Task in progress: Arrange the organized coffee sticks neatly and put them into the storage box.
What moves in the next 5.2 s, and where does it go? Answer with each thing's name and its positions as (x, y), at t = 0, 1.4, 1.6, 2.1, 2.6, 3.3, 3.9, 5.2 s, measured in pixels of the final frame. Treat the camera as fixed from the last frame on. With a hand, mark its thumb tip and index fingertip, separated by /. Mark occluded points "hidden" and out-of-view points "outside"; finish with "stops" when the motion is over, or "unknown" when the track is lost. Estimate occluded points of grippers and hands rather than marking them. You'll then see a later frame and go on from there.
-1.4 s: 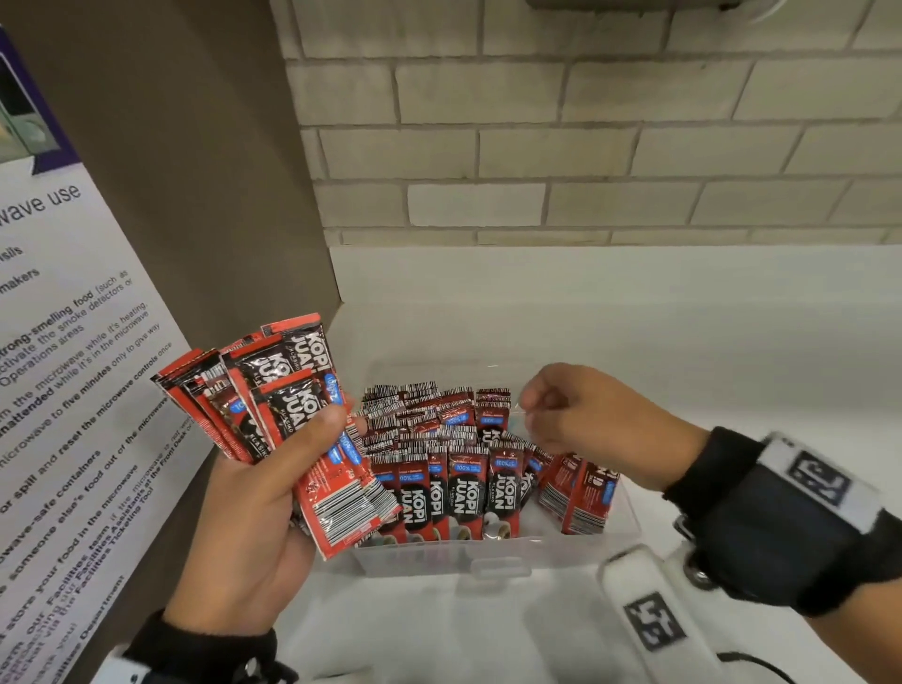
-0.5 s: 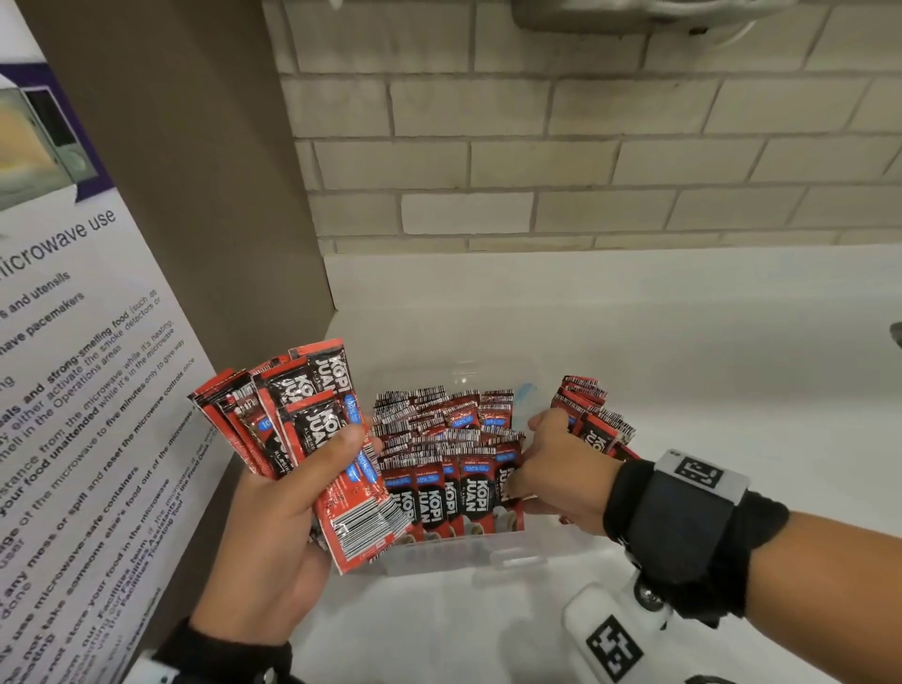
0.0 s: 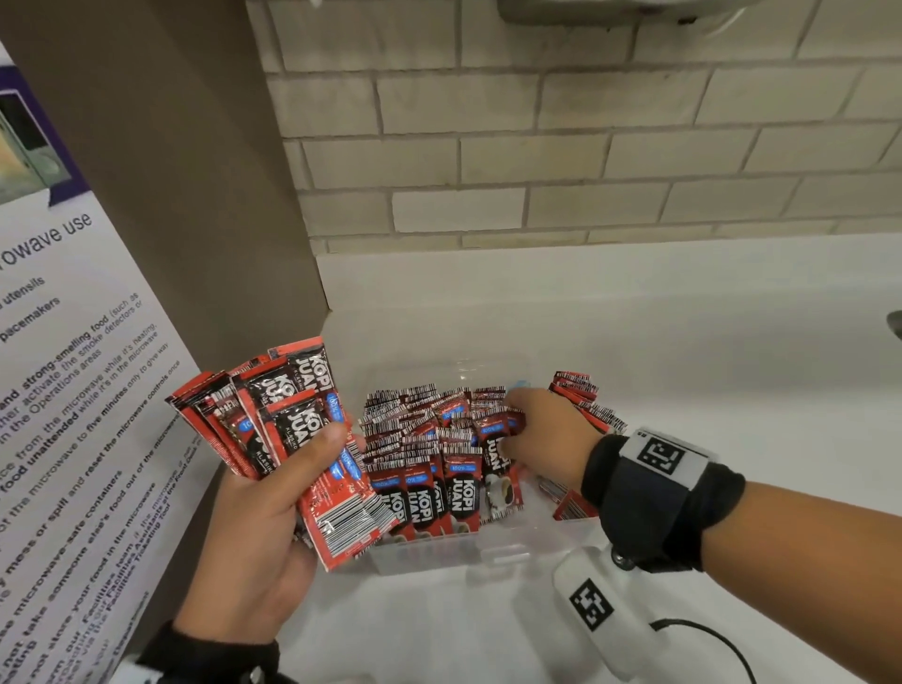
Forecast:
bunch of red and black coffee sticks: (286, 430) (287, 432) (287, 432) (283, 433) (291, 430) (287, 433) (389, 397) (357, 408)
Kopi Juan coffee stick: (498, 460) (498, 469) (497, 472) (493, 462) (495, 479) (493, 481) hidden hidden
left hand: (339, 447)/(340, 391) (355, 446)/(344, 392) (346, 439)/(342, 388) (338, 445)/(341, 390) (342, 437)/(344, 391) (346, 443)/(345, 392) (427, 382)/(432, 373) (406, 413)/(395, 380)
right hand: (508, 441)/(496, 428) (510, 455)/(525, 398) (497, 477)/(510, 432) (477, 485)/(477, 461) (479, 501)/(479, 475) (517, 487)/(501, 460) (423, 479)/(435, 424) (467, 407)/(449, 379)

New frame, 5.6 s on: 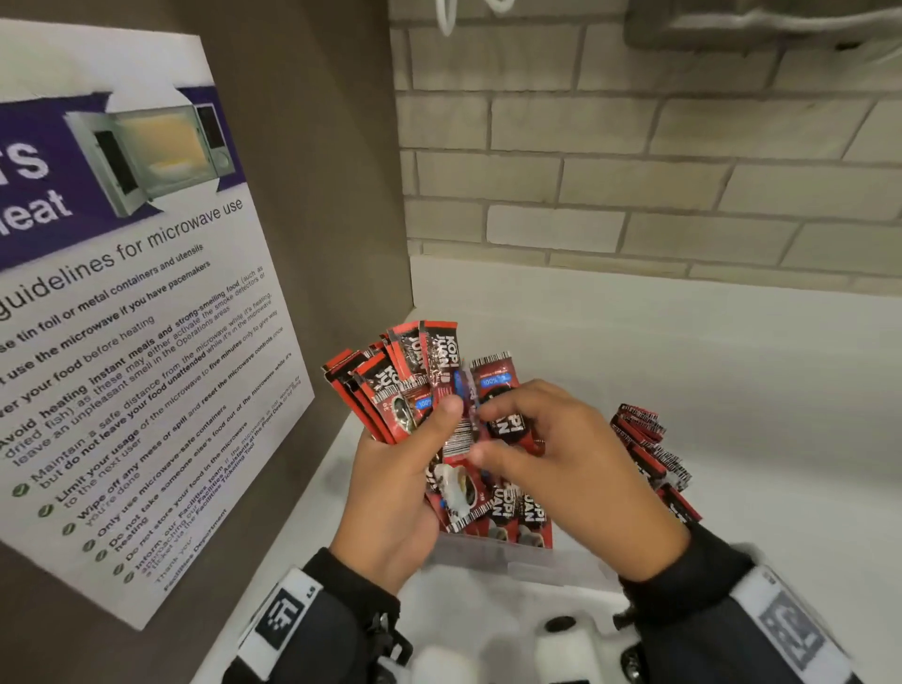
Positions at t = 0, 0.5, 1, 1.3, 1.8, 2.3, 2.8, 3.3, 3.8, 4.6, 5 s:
bunch of red and black coffee sticks: (411, 395) (455, 408) (480, 408) (398, 390) (340, 386) (346, 389) (355, 393) (403, 402) (440, 402) (387, 386) (399, 378)
Kopi Juan coffee stick: (503, 406) (529, 404) (560, 405) (568, 426) (539, 498) (539, 495) (538, 498) (540, 504) (540, 504) hidden hidden
Kopi Juan coffee stick: hidden hidden hidden hidden hidden hidden hidden hidden (494, 408) (469, 480) (490, 444)
left hand: (456, 399)/(454, 367) (497, 458)/(511, 434) (509, 468)/(531, 434) (455, 428)/(451, 387) (382, 409)/(390, 384) (387, 411)/(395, 383) (397, 417)/(406, 391) (451, 424)/(461, 398) (501, 424)/(490, 392) (448, 387)/(455, 376) (452, 405)/(475, 383)
right hand: (465, 446)/(469, 415) (508, 430)/(510, 370) (530, 401)/(487, 361) (577, 393)/(525, 388) (540, 490)/(513, 454) (533, 486)/(519, 422) (540, 494)/(531, 466) (526, 415)/(534, 366) (467, 391)/(493, 378) (446, 464)/(447, 424) (464, 430)/(482, 382)

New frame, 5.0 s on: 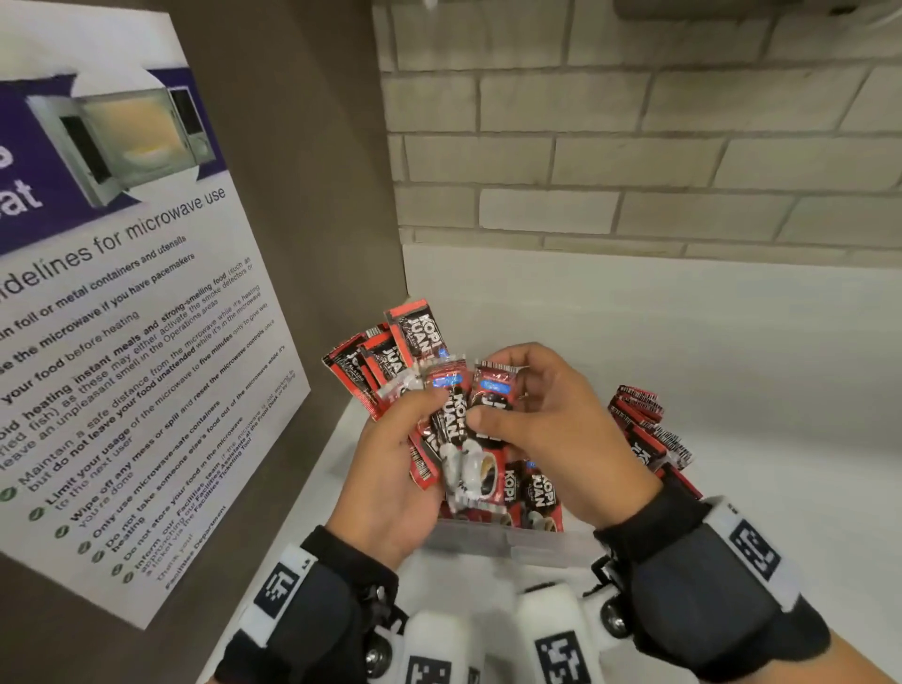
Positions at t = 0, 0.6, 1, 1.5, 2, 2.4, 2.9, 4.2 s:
bunch of red and black coffee sticks: (395, 367) (414, 373) (351, 378) (356, 376) (371, 376) (375, 377) (394, 382) (430, 378)
Kopi Juan coffee stick: (489, 430) (513, 427) (575, 422) (518, 479) (545, 484) (545, 488) stops
Kopi Juan coffee stick: hidden hidden (391, 445) (397, 452) (409, 452) (413, 452) (428, 456) (487, 433)
left hand: (450, 392)/(472, 369) (471, 396)/(479, 365) (403, 383)/(417, 377) (408, 389)/(416, 373) (417, 388)/(424, 371) (421, 389)/(430, 373) (440, 394)/(451, 381) (482, 395)/(492, 376)
right hand: (463, 417)/(479, 368) (482, 404)/(480, 344) (558, 400)/(540, 368) (500, 481)/(488, 441) (516, 474)/(526, 424) (518, 440)/(507, 427) (590, 494)/(576, 508) (501, 398)/(500, 360)

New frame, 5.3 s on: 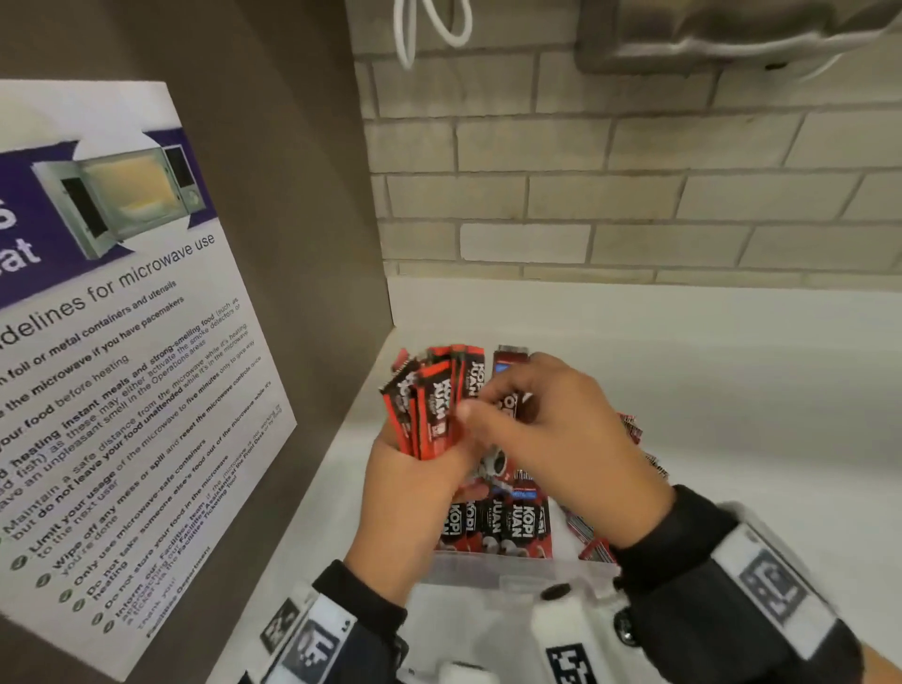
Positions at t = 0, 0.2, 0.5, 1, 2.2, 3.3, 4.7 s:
bunch of red and black coffee sticks: (434, 402) (438, 413) (434, 413) (406, 404) (450, 403) (367, 436) (388, 446)
Kopi Juan coffee stick: (506, 402) (502, 407) (492, 413) (523, 393) (520, 410) (528, 511) (545, 518)
left hand: (491, 432)/(476, 398) (511, 444)/(479, 397) (489, 436)/(479, 406) (460, 419)/(448, 386) (492, 426)/(488, 399) (411, 463)/(406, 445) (445, 479)/(443, 457)
right hand: (459, 404)/(470, 405) (456, 411)/(476, 412) (484, 406)/(470, 395) (514, 391)/(507, 371) (501, 410)/(494, 370) (515, 498)/(512, 455) (504, 453)/(489, 402)

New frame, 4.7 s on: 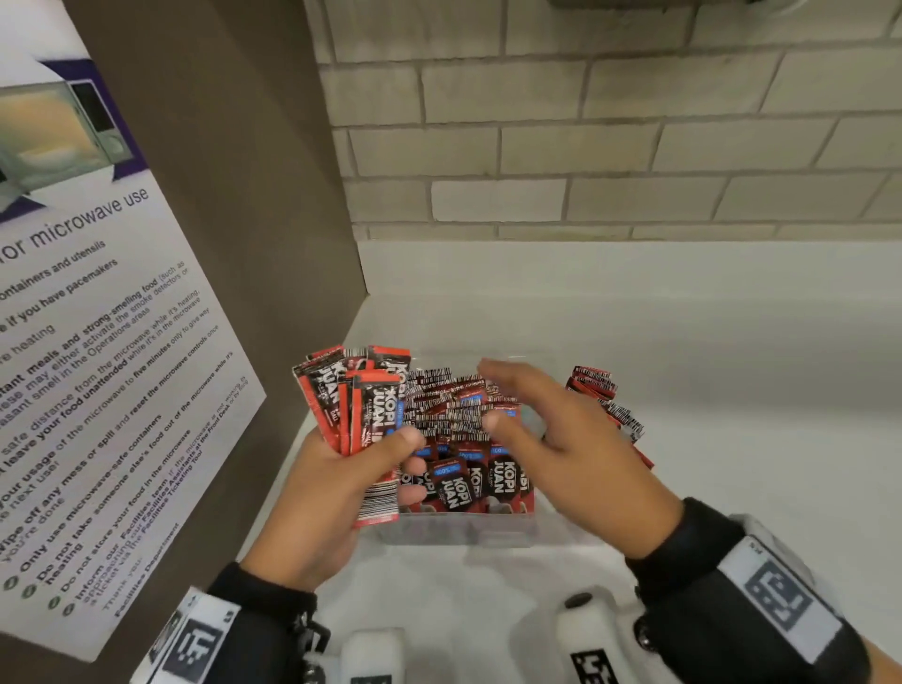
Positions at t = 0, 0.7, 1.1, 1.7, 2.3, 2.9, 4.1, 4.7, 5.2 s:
bunch of red and black coffee sticks: (358, 412) (386, 407) (392, 421) (410, 430) (401, 432) (404, 431) (388, 431) (383, 423) (395, 418)
stack of red and black coffee sticks: (606, 405) (606, 405) (588, 453) (585, 459) (599, 463) (604, 472) (607, 481) (603, 473) (604, 466)
left hand: (419, 442)/(417, 420) (456, 460)/(449, 423) (465, 467)/(449, 445) (470, 474)/(461, 458) (462, 474)/(451, 456) (465, 487)/(454, 458) (446, 488)/(434, 459) (440, 490)/(430, 456) (456, 477)/(445, 453)
right hand: (477, 412)/(461, 362) (611, 450)/(574, 344) (598, 464)/(542, 406) (580, 465)/(523, 415) (586, 445)/(568, 437) (581, 463)/(567, 429) (574, 467)/(558, 455) (558, 476)/(562, 465) (555, 441)/(547, 432)

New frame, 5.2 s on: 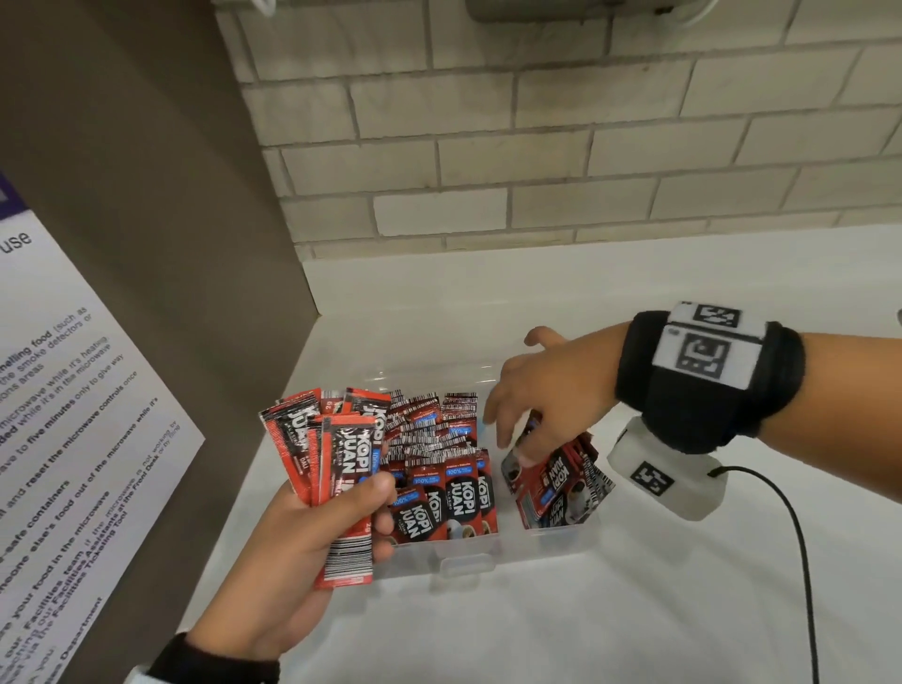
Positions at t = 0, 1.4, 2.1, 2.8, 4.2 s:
bunch of red and black coffee sticks: (331, 458) (350, 471) (298, 477) (279, 469) (421, 447)
Kopi Juan coffee stick: hidden (454, 454) (545, 338) (498, 419) hidden
left hand: (395, 518)/(392, 487) (426, 484)/(419, 455) (367, 490)/(357, 453) (337, 482)/(338, 450) (493, 499)/(480, 454)
right hand: (509, 457)/(503, 446) (445, 431)/(422, 417) (543, 302)/(542, 292) (500, 384)/(486, 398) (494, 410)/(504, 416)

